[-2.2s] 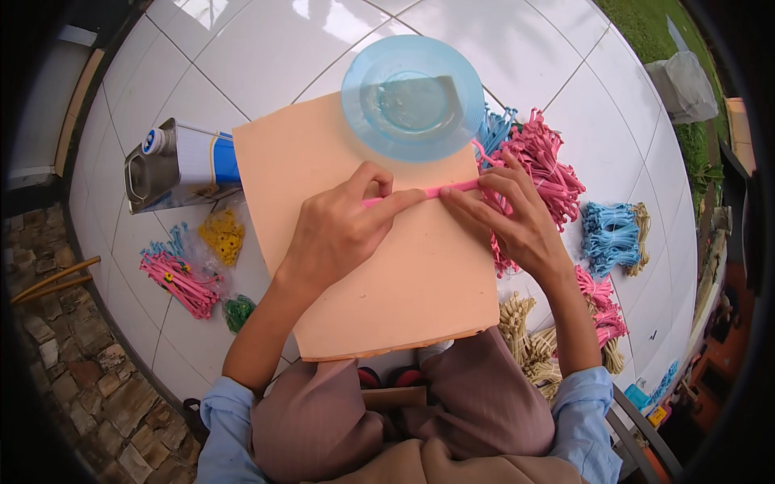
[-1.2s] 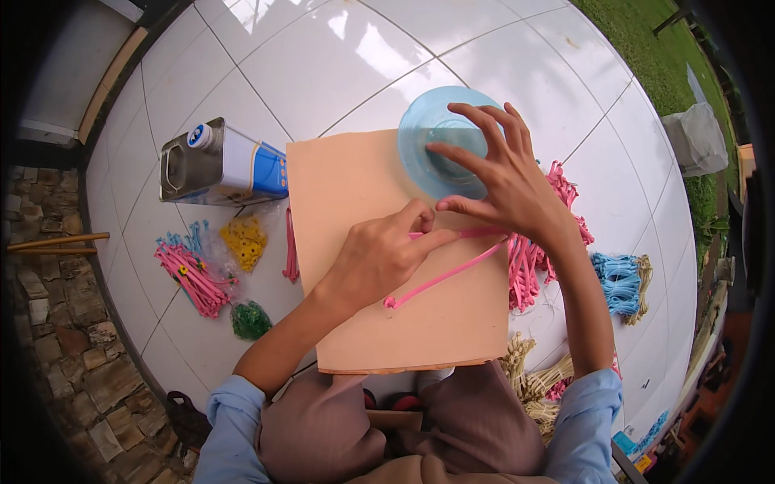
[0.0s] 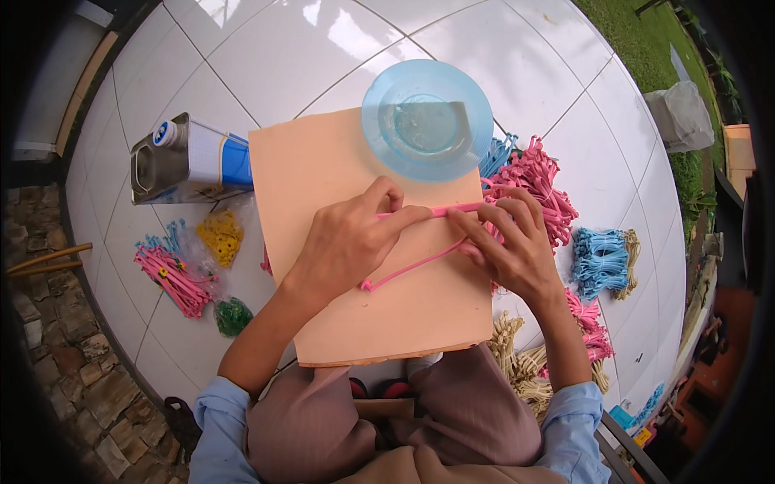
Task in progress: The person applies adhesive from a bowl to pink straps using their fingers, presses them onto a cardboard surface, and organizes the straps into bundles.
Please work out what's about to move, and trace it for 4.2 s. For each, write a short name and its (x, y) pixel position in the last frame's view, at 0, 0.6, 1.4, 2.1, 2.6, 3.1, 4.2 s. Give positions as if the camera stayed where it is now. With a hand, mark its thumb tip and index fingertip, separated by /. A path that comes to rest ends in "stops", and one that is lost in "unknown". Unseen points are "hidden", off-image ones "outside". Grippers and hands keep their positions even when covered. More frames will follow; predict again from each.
pair of pink sandal straps: (466, 209) (465, 213) hidden (239, 240) (269, 214) (198, 432) hidden
left hand: (392, 223)/(422, 211) (395, 222)/(419, 213) (82, 376)/(48, 303) (255, 260)/(250, 232) (265, 241)/(254, 217) (77, 365)/(67, 296) (520, 256)/(527, 222)
right hand: (464, 244)/(460, 210) (487, 221)/(496, 197) unknown

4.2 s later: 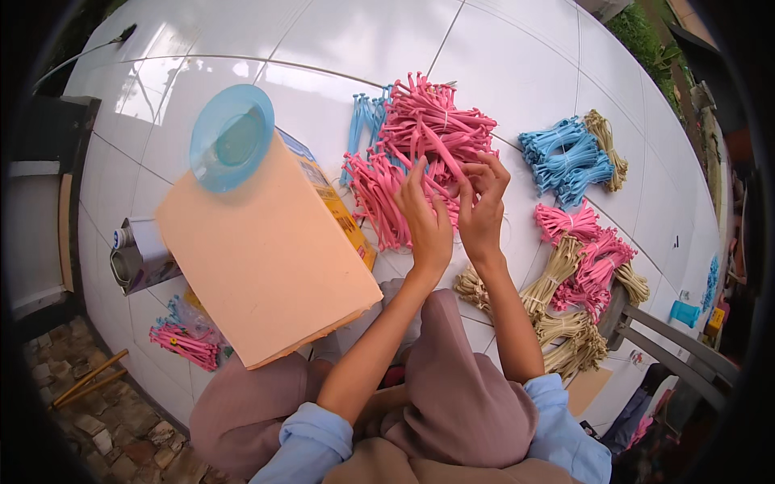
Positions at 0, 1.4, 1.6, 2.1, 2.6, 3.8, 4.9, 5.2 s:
pair of pink sandal straps: (446, 155) (214, 426) (212, 437) outside (324, 197) (323, 192) (318, 202) (317, 205)
left hand: (437, 197)/(422, 159) (176, 422)/(197, 386) (117, 388)/(133, 359) (135, 398)/(123, 384) (257, 248)/(265, 234) (272, 249)/(283, 222) stops
right hand: (460, 179)/(480, 153) (171, 435)/(133, 353) (191, 455)/(154, 367) unknown

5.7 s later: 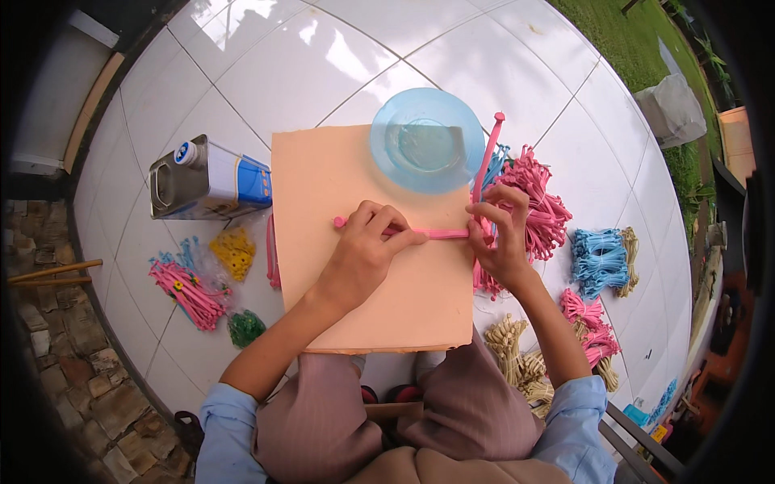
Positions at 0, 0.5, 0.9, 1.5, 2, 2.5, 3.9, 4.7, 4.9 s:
pair of pink sandal straps: (460, 234) (461, 233) (455, 234) (446, 234) (444, 233) (473, 250) outside outside outside
right hand: (469, 226)/(459, 213) (411, 197)/(418, 128) (410, 197)/(411, 137) (482, 246)/(456, 234) (478, 241)/(457, 226) (487, 238)/(521, 208) unknown

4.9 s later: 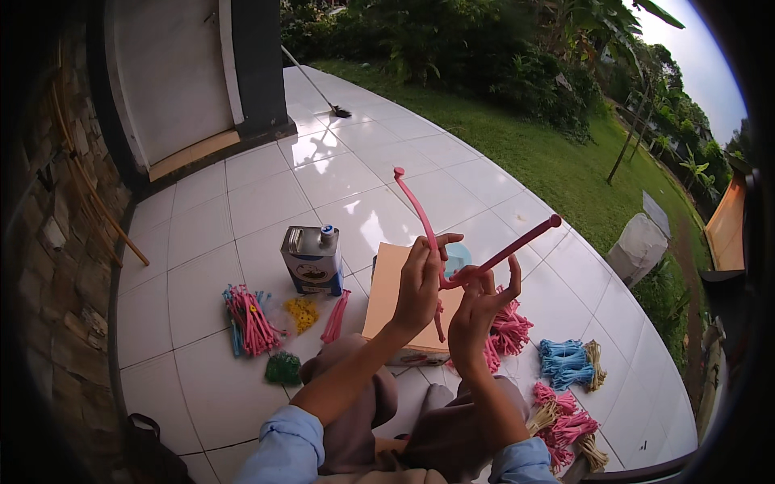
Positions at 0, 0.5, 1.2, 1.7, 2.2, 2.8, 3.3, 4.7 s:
pair of pink sandal straps: (451, 282) (487, 289) (488, 303) (470, 299) (458, 296) stops
left hand: (432, 247)/(450, 246) (418, 240)/(438, 235) (450, 301)/(451, 297) (442, 298)/(442, 293) (424, 301)/(436, 294) stops
right hand: (474, 279)/(511, 253) (519, 279)/(555, 248) (500, 311)/(495, 265) (477, 313)/(472, 270) (466, 304)/(474, 272) (462, 307)/(476, 278) (463, 309)/(469, 281) (464, 310)/(459, 283)

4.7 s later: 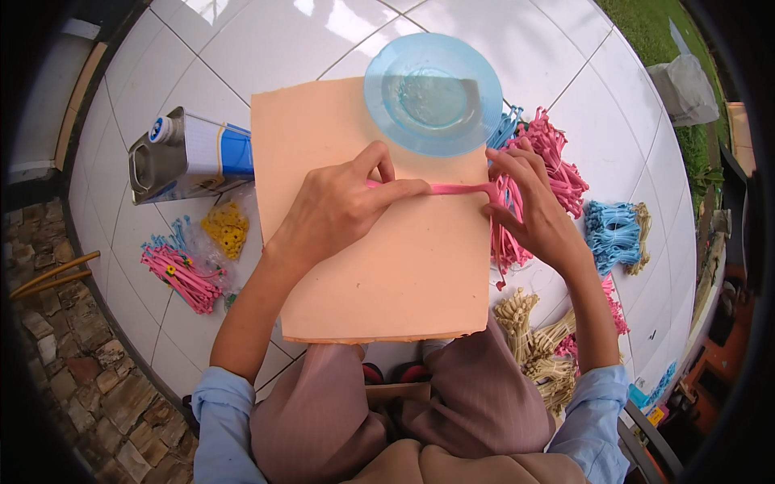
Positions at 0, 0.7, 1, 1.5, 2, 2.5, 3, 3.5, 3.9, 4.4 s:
pair of pink sandal straps: (470, 189) (619, 405) (67, 406) (278, 208) (268, 222) (268, 222) hidden hidden hidden hidden
pair of pink sandal straps: hidden hidden hidden hidden hidden hidden (507, 198) (600, 265) (711, 286) (629, 442)
left hand: (398, 201)/(425, 183) (409, 405)/(418, 286) outside/(65, 256) (288, 231)/(268, 207) (145, 253)/(142, 234) (596, 183)/(587, 161) (502, 222)/(501, 193) (577, 257)/(597, 240) (660, 308)/(673, 281) (525, 454)/(504, 437)

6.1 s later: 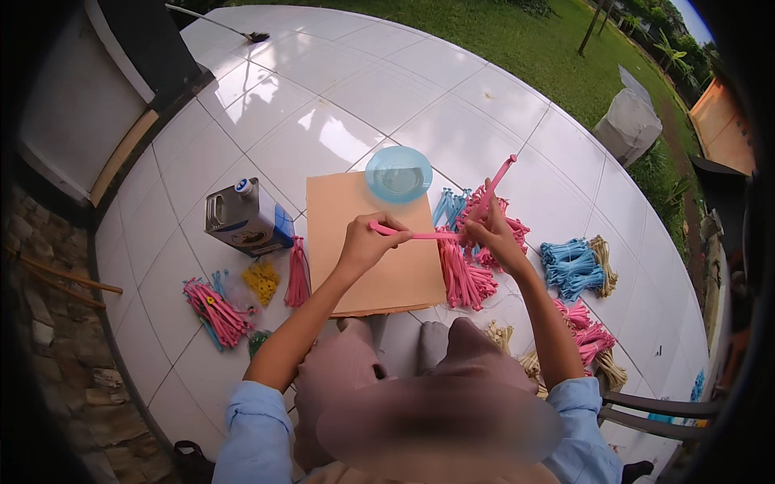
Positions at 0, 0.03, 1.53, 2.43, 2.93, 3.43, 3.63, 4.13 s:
pair of pink sandal straps: (454, 236) (453, 236) (422, 232) (414, 237) (426, 237) (487, 181) (416, 128) (403, 255)
left hand: (408, 236)/(400, 236) (405, 237)/(398, 236) (381, 241)/(376, 235) (383, 238)/(377, 236) (387, 242)/(380, 240) (346, 215)/(281, 194) (416, 253)/(462, 279) (383, 263)/(379, 244)
right hand: (468, 222)/(487, 180) (463, 222)/(482, 180) (435, 228)/(456, 178) (438, 245)/(423, 235) (441, 234)/(455, 206) (491, 183)/(521, 104) (407, 97)/(451, 39) (453, 275)/(471, 180)

